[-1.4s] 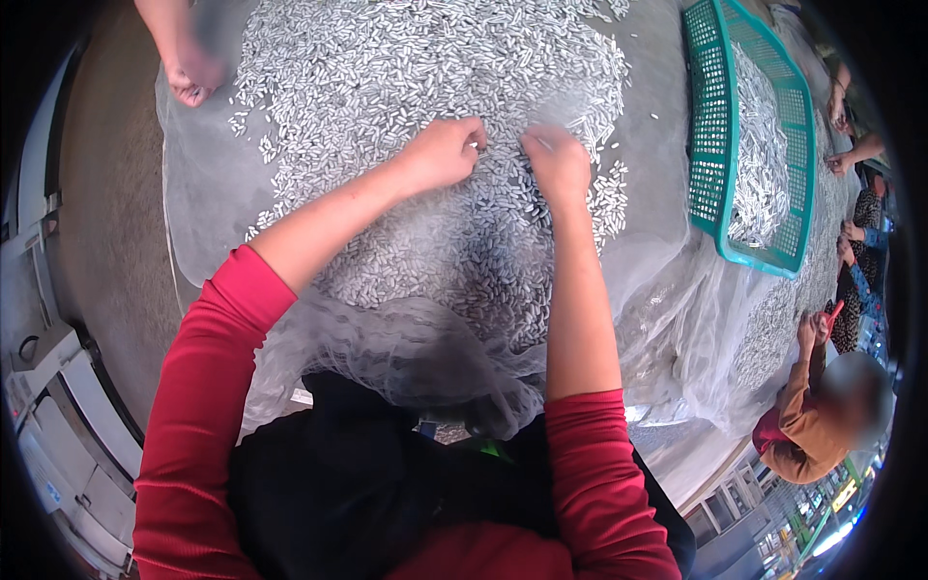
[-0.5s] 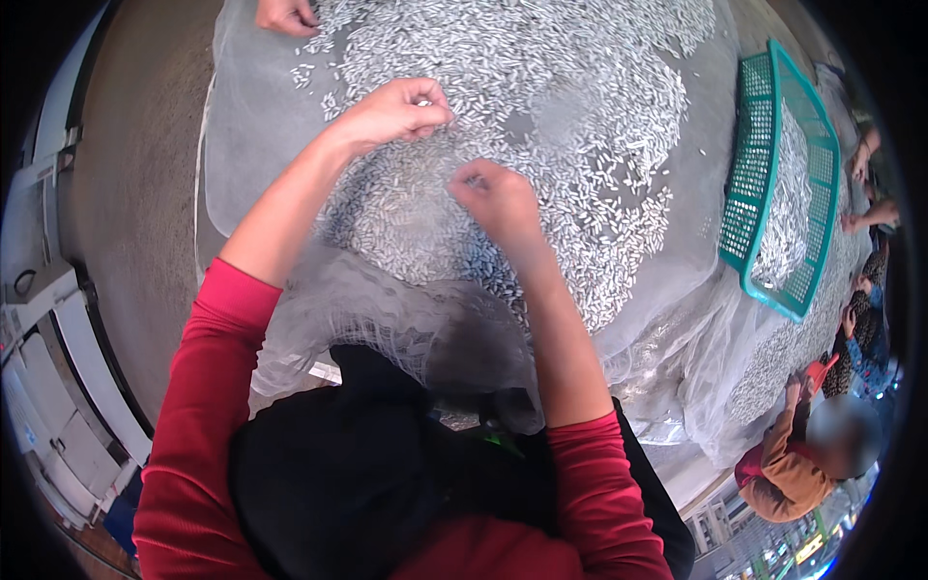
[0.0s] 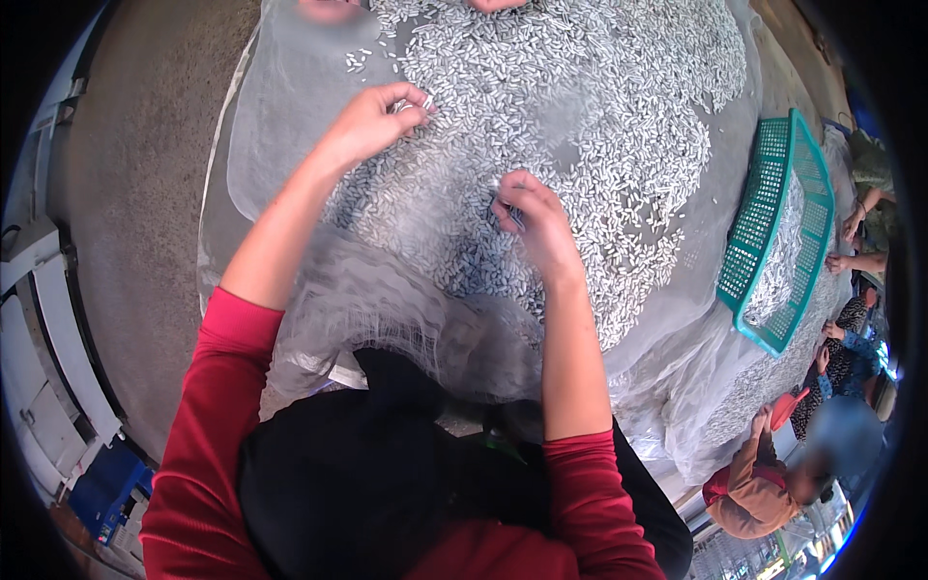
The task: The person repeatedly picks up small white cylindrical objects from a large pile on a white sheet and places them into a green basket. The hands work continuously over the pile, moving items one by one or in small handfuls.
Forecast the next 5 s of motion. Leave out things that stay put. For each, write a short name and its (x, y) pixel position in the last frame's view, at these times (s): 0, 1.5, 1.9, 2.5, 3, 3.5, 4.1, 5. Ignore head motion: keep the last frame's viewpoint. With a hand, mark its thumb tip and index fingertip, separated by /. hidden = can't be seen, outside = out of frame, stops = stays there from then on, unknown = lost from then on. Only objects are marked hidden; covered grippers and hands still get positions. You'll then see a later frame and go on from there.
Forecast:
bunch of long white cylinders: hidden hidden hidden hidden (658, 239) (641, 247) (644, 247) (649, 247)
bunch of long white cylinders: hidden hidden hidden (652, 265) (666, 275) (660, 285) hidden hidden
left hand: (430, 118)/(435, 113) (641, 193)/(657, 161) (601, 182)/(612, 188) (651, 212)/(661, 211) (666, 231)/(667, 233) (644, 254)/(647, 248) (651, 258)/(656, 252) (656, 259)/(664, 245)
right hand: (504, 190)/(494, 184) (644, 204)/(663, 177) (671, 239)/(668, 228) (652, 273)/(660, 260) (667, 283)/(669, 265) (654, 290)/(662, 258) (668, 317)/(674, 274) (651, 269)/(653, 268)

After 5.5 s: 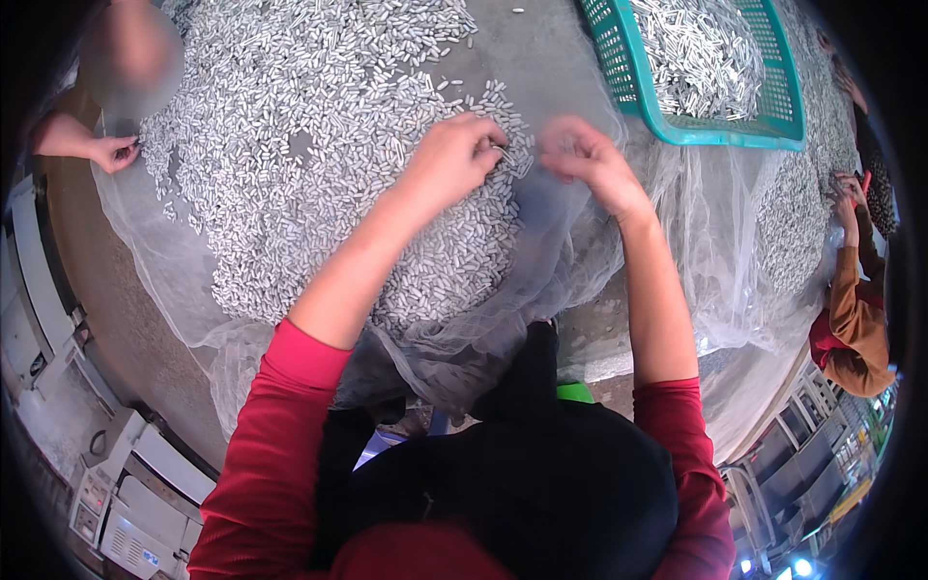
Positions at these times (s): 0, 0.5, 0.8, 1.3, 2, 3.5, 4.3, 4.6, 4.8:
bunch of long white cylinders: (496, 148) (418, 133) (470, 164) (454, 150) hidden hidden hidden hidden hidden
left hand: (488, 152)/(499, 139) (432, 139)/(450, 128) (462, 166)/(471, 157) (459, 153)/(470, 148) (521, 6)/outside (400, 161)/(388, 156) (356, 130)/(358, 119) (453, 151)/(460, 111) (465, 173)/(471, 154)
right hand: (550, 161)/(541, 145) (535, 168)/(542, 157) (538, 169)/(551, 162) (525, 163)/(538, 150) (639, 23)/outside (450, 84)/(452, 86) (459, 80)/(453, 86) (486, 83)/(488, 77) (507, 98)/(511, 85)

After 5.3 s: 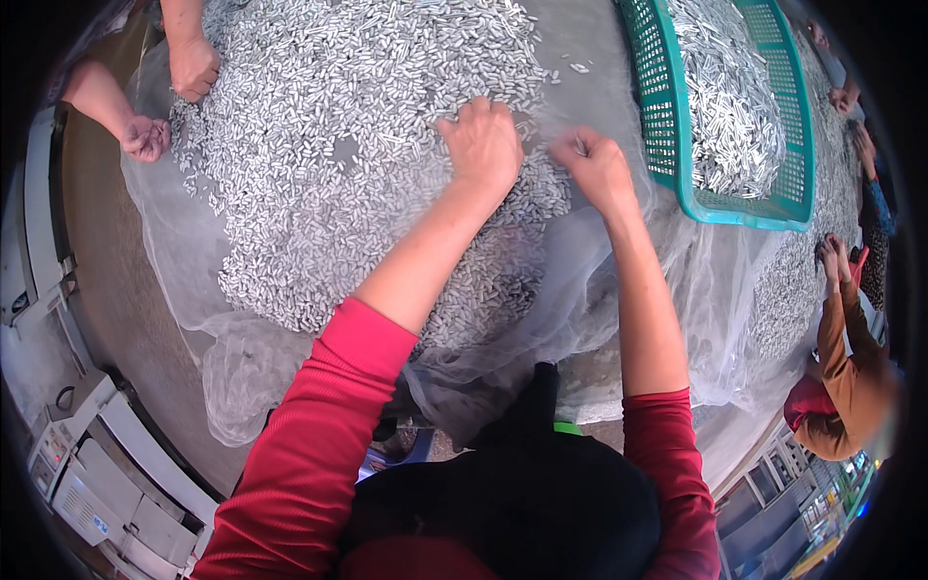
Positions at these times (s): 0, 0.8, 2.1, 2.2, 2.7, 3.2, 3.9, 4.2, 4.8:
bunch of long white cylinders: (570, 150) (576, 168) (542, 186) (546, 189) (574, 204) (767, 155) hidden hidden hidden
left hand: (509, 131)/(502, 127) (513, 215)/(518, 201) (466, 132)/(463, 121) (465, 127)/(463, 117) (485, 163)/(478, 158) (684, 101)/(674, 91) (418, 226)/(448, 221) (325, 179)/(347, 169) (388, 151)/(413, 148)
right hand: (554, 144)/(560, 143) (568, 122)/(551, 127) (530, 188)/(530, 176) (530, 194)/(532, 183) (575, 198)/(563, 190) (762, 127)/(749, 116) (502, 241)/(479, 224) (542, 211)/(514, 186) (538, 145)/(523, 127)

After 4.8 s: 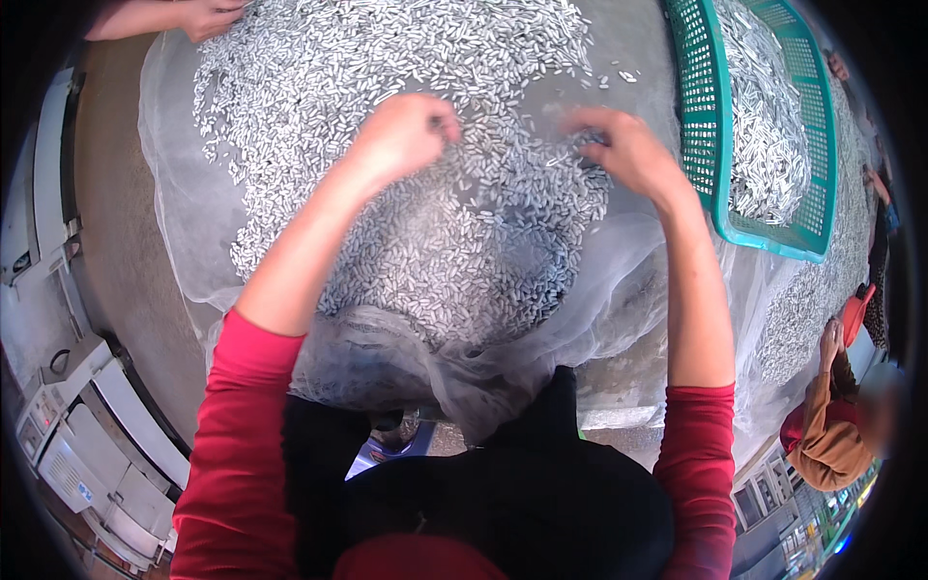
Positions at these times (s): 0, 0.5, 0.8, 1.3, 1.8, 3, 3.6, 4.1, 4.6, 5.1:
bunch of long white cylinders: hidden hidden hidden hidden (529, 190) (608, 125) (597, 126) (616, 163) (623, 177) hidden
left hand: (428, 134)/(454, 134) (460, 82)/(478, 71) (477, 104)/(493, 87) (496, 275)/(519, 262) (512, 27)/outside (288, 353)/(292, 318) (281, 331)/(284, 309) stops
right hand: (581, 147)/(568, 127) (563, 129)/(556, 119) (565, 173)/(565, 162) (598, 121)/(598, 117) (538, 200)/(525, 189) (602, 110)/(595, 108) (595, 104)/(587, 101) (611, 140)/(607, 145) (605, 157)/(601, 147) (568, 171)/(568, 160)

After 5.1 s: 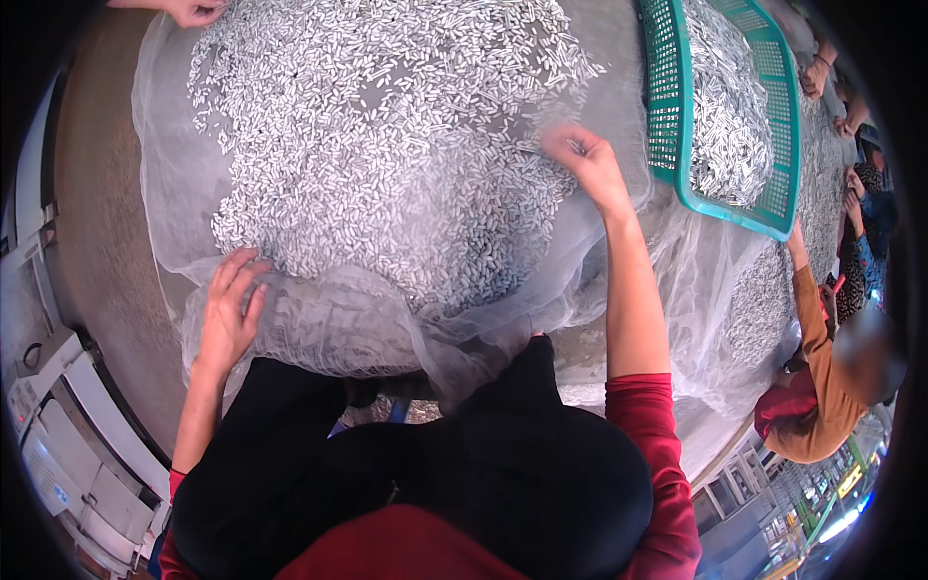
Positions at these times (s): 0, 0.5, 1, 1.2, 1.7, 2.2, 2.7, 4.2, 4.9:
right hand: (542, 149)/(542, 140) (551, 155)/(550, 150) (649, 130)/(653, 119) (743, 125)/(757, 111) (495, 104)/(499, 96) (465, 108)/(473, 103) (467, 103)/(478, 100) (451, 101)/(454, 100) (427, 101)/(430, 103)

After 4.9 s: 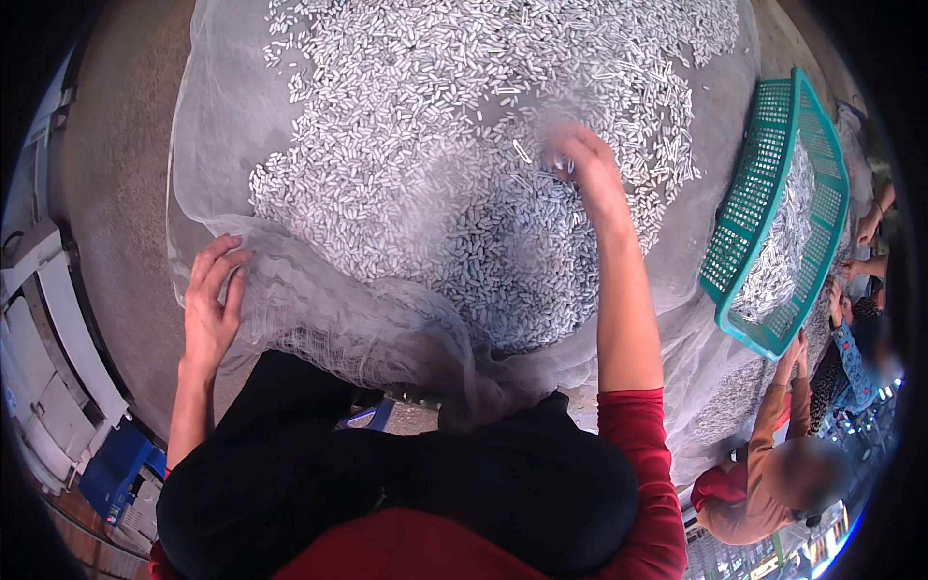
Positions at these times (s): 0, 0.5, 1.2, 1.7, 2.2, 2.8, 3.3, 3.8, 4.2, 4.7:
bunch of long white cylinders: (564, 170) (560, 163) (558, 97) hidden hidden hidden (611, 235) (592, 217) (572, 189) (700, 215)
left hand: (236, 274)/(244, 258) (226, 285)/(234, 268) (217, 333)/(221, 315) (224, 311)/(229, 293) (205, 302)/(210, 287) (211, 302)/(216, 286) (214, 293)/(219, 277) (217, 292)/(223, 277) (234, 272)/(244, 256) (359, 143)/(378, 127)
right hand: (543, 140)/(542, 140) (548, 137)/(545, 129) (540, 106)/(538, 102) (544, 170)/(547, 166) (562, 197)/(562, 183) (565, 187)/(562, 176) (612, 218)/(601, 208) (577, 219)/(579, 212) (546, 193)/(547, 186) (679, 195)/(676, 195)

